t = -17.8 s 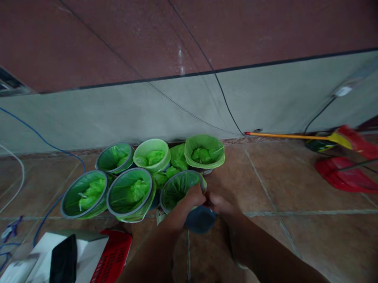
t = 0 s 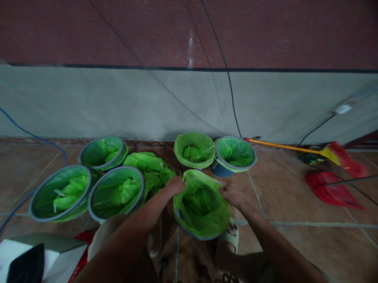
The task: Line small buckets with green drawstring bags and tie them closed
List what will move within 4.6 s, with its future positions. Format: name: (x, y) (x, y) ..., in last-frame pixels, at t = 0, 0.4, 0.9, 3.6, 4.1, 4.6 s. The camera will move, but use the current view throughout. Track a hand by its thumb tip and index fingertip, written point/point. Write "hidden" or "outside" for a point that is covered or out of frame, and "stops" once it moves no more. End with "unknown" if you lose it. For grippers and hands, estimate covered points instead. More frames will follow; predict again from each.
left hand: (187, 184)/(183, 187) (187, 196)/(186, 192) (177, 201)/(177, 203) unknown
right hand: (219, 190)/(218, 189) (223, 186)/(222, 191) (230, 180)/(230, 186) (224, 191)/(229, 201) stops

